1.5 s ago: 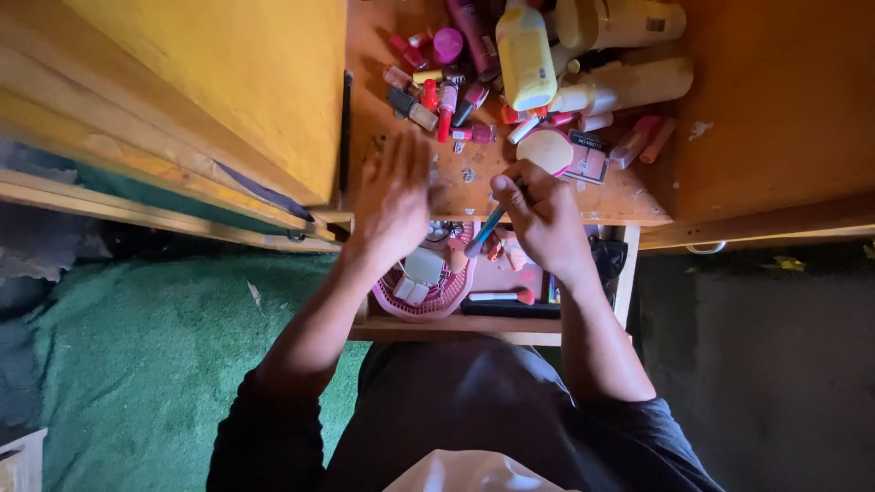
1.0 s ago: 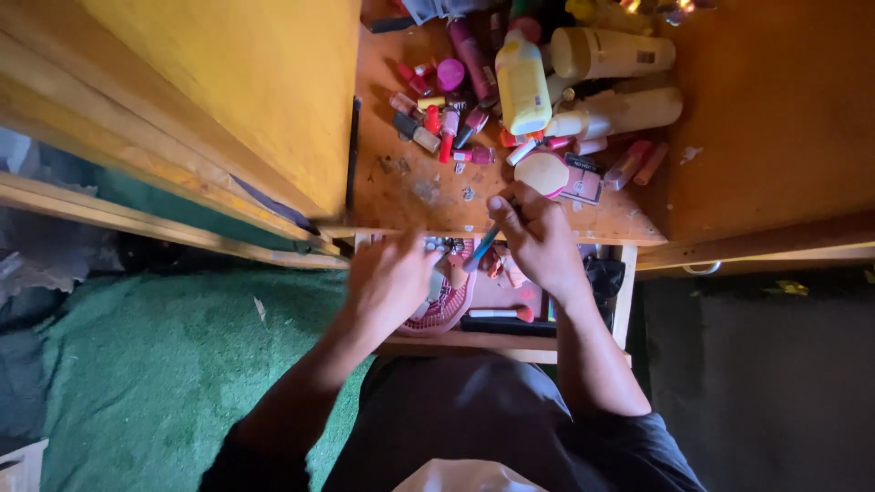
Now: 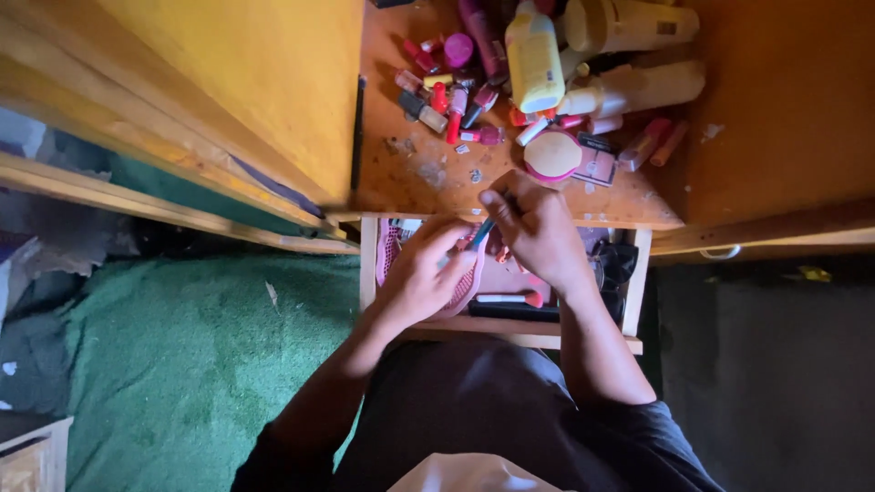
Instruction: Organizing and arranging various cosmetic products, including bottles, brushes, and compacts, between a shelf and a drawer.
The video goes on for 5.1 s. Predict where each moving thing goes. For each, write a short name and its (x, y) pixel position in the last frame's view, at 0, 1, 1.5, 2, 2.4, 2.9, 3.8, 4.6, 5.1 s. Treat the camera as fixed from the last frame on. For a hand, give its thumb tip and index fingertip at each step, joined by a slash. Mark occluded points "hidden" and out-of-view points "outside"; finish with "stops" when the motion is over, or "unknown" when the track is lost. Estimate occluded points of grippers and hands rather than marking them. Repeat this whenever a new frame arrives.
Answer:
blue-handled makeup brush: (485, 228) (501, 206) (525, 259) (507, 211) (551, 223) (563, 253) (520, 273) (518, 288) (503, 289)
left hand: (470, 253)/(480, 232) (509, 209)/(522, 209) (555, 268)/(567, 263) (521, 209)/(534, 212) (573, 226)/(575, 220) (599, 266)/(601, 266) (531, 281)/(536, 270) (502, 302)/(505, 301) (487, 265)/(495, 261)
right hand: (483, 196)/(482, 209) (504, 225)/(500, 224) (507, 222)/(507, 219) (547, 218)/(551, 258) (540, 243)/(539, 237) (534, 243)/(551, 268) (542, 287)/(537, 272) (534, 287)/(534, 279) (516, 272)/(518, 271)

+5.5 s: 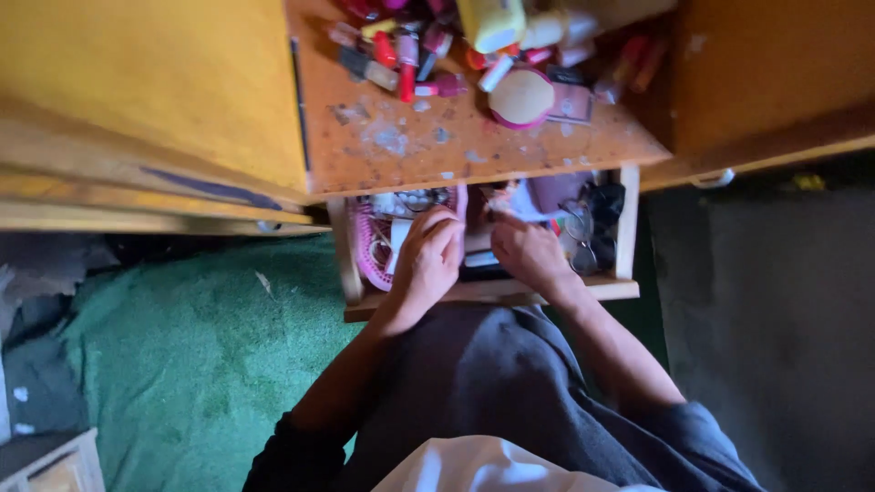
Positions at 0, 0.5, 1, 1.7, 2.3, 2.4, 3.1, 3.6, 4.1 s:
thin black makeup brush: (301, 105) (301, 105) (301, 105) (308, 102) (335, 145) (338, 149) (461, 167) (480, 218) (480, 225)
left hand: (458, 231)/(464, 229) (356, 280)/(371, 272) (346, 253)/(354, 250) (321, 220)/(328, 213) (320, 232)/(312, 217) (341, 234)/(343, 226) (459, 168)/(458, 176) (521, 211)/(528, 224) (522, 228)/(523, 246)
right hand: (491, 243)/(500, 244) (356, 238)/(361, 238) (297, 137)/(323, 131) (320, 137)/(312, 113) (351, 169)/(324, 165) (342, 170)/(324, 166) (483, 153)/(482, 143) (526, 173)/(545, 190) (518, 180)/(539, 194)

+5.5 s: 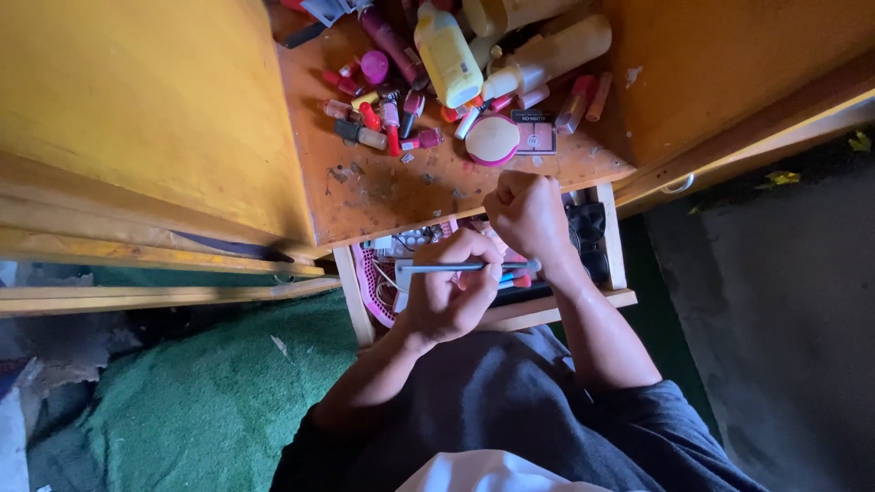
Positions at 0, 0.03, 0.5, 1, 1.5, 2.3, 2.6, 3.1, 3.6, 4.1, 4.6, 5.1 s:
thin black makeup brush: (468, 267) (467, 267) (468, 274) (469, 260) (459, 255) (444, 206) (457, 218) (460, 217) (514, 235) (493, 264) (478, 261) (482, 260)
white makeup brush with red bristles: (506, 284) (506, 284) (506, 284) (506, 284) (506, 284) (506, 284) (506, 284) (506, 284) (506, 284) (506, 284) (506, 284) (509, 265)
left hand: (495, 255)/(502, 263) (496, 259)/(501, 268) (491, 260)/(496, 268) (486, 248)/(494, 256) (481, 245)/(488, 255) (431, 202)/(446, 213) (439, 196)/(458, 222) (442, 195)/(458, 228) (502, 256)/(499, 247) (472, 281)/(468, 291) (456, 281)/(459, 279) (461, 276)/(466, 273)
right hand: (500, 201)/(520, 211) (499, 202)/(520, 211) (501, 202)/(521, 210) (498, 206)/(514, 215) (493, 206)/(510, 215) (465, 223)/(461, 195) (453, 227)/(453, 209) (455, 224)/(458, 208) (511, 240)/(515, 227) (504, 284)/(507, 276) (504, 288)/(497, 272) (502, 279)/(509, 271)

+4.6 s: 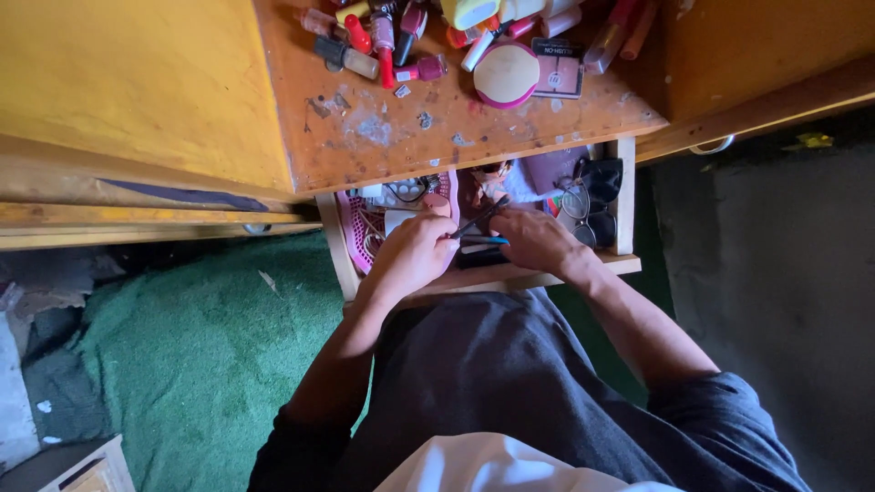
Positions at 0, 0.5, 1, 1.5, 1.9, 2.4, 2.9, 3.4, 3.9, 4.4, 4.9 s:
blue-handled makeup brush: (488, 239) (500, 232) (536, 202) (516, 221) (501, 225) (477, 233) stops
thin black makeup brush: (479, 221) (483, 222) (528, 252) hidden hidden hidden hidden hidden hidden hidden hidden
white makeup brush with red bristles: (480, 247) (503, 224) (522, 204) (505, 231) (491, 232) (488, 239) stops
beige nail polish bottle with dark cap: (347, 57) (347, 57) (347, 57) (347, 57) (347, 57) (347, 57) (319, 60) hidden hidden hidden (297, 53)
left hand: (453, 242)/(455, 240) (458, 238)/(464, 234) (496, 263)/(495, 262) (506, 256)/(507, 257) (497, 259)/(505, 259) (408, 129)/(418, 131) (338, 99)/(342, 75) (339, 80)/(317, 66) (318, 64)/(316, 39) (317, 56)/(321, 36) (406, 218)/(417, 215)
right hand: (502, 247)/(496, 229) (502, 239)/(510, 230) (534, 213)/(539, 203) (520, 230)/(522, 219) (510, 237)/(511, 220) (462, 195)/(475, 197) (360, 113)/(391, 108) (395, 139)/(398, 122) (433, 151)/(426, 148) (432, 180)/(428, 174) (445, 194)/(442, 188)

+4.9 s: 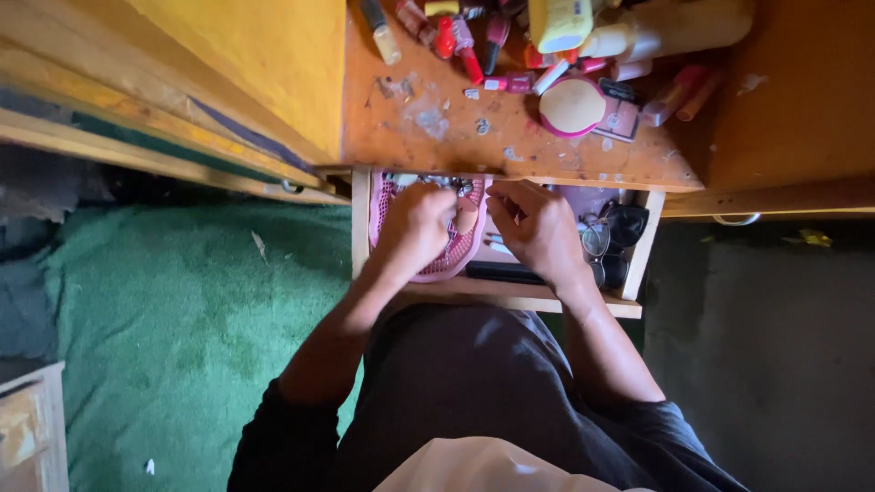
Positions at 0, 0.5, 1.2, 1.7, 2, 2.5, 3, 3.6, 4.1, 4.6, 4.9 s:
left hand: (439, 214)/(451, 214) (453, 244)/(457, 253) (544, 225)/(544, 169) (559, 182)/(547, 91) (568, 127)/(544, 45) (554, 198)/(539, 115) (555, 230)/(532, 146) (591, 229)/(602, 185) (486, 301)/(488, 302) (469, 310)/(477, 307) (469, 312)/(479, 308)
right hand: (490, 200)/(488, 194) (471, 224)/(468, 206) (529, 167)/(500, 136) (571, 171)/(555, 121) (581, 147)/(564, 94) (578, 139)/(556, 81) (572, 175)/(549, 125) (617, 221)/(606, 149) (505, 315)/(504, 287) (520, 316)/(504, 299) (522, 317)/(506, 295)

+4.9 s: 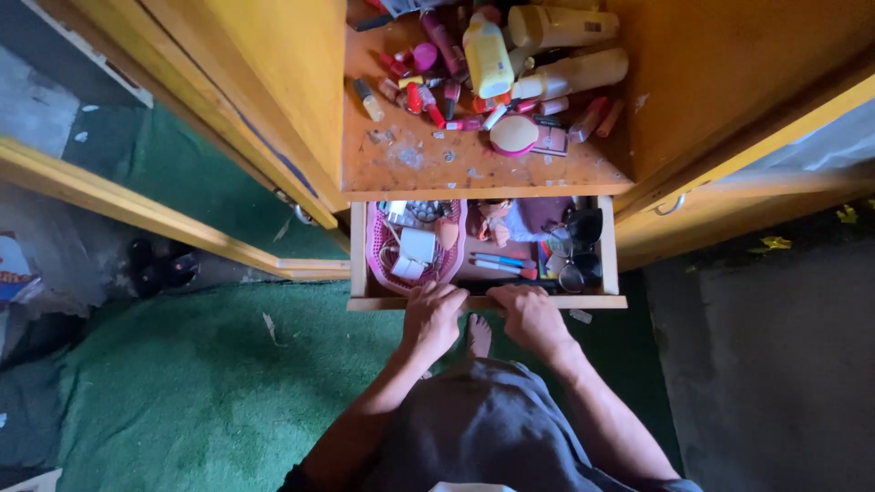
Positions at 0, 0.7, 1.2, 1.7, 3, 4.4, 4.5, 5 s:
wooden drawer: (485, 253) (486, 245) (487, 232) (486, 225) (489, 198) (488, 151) stops
left hand: (455, 308)/(463, 302) (458, 295)/(465, 286) (462, 280)/(467, 270) (462, 274)/(468, 263) (471, 245)/(474, 237) (481, 102)/(487, 102) (483, 103)/(487, 107) (483, 109)/(485, 110)
right hand: (503, 310)/(488, 293) (499, 298)/(489, 279) (501, 282)/(488, 262) (504, 275)/(488, 256) (511, 238)/(490, 227) (501, 114)/(499, 107) (504, 109)/(501, 99) (505, 100)/(501, 88)

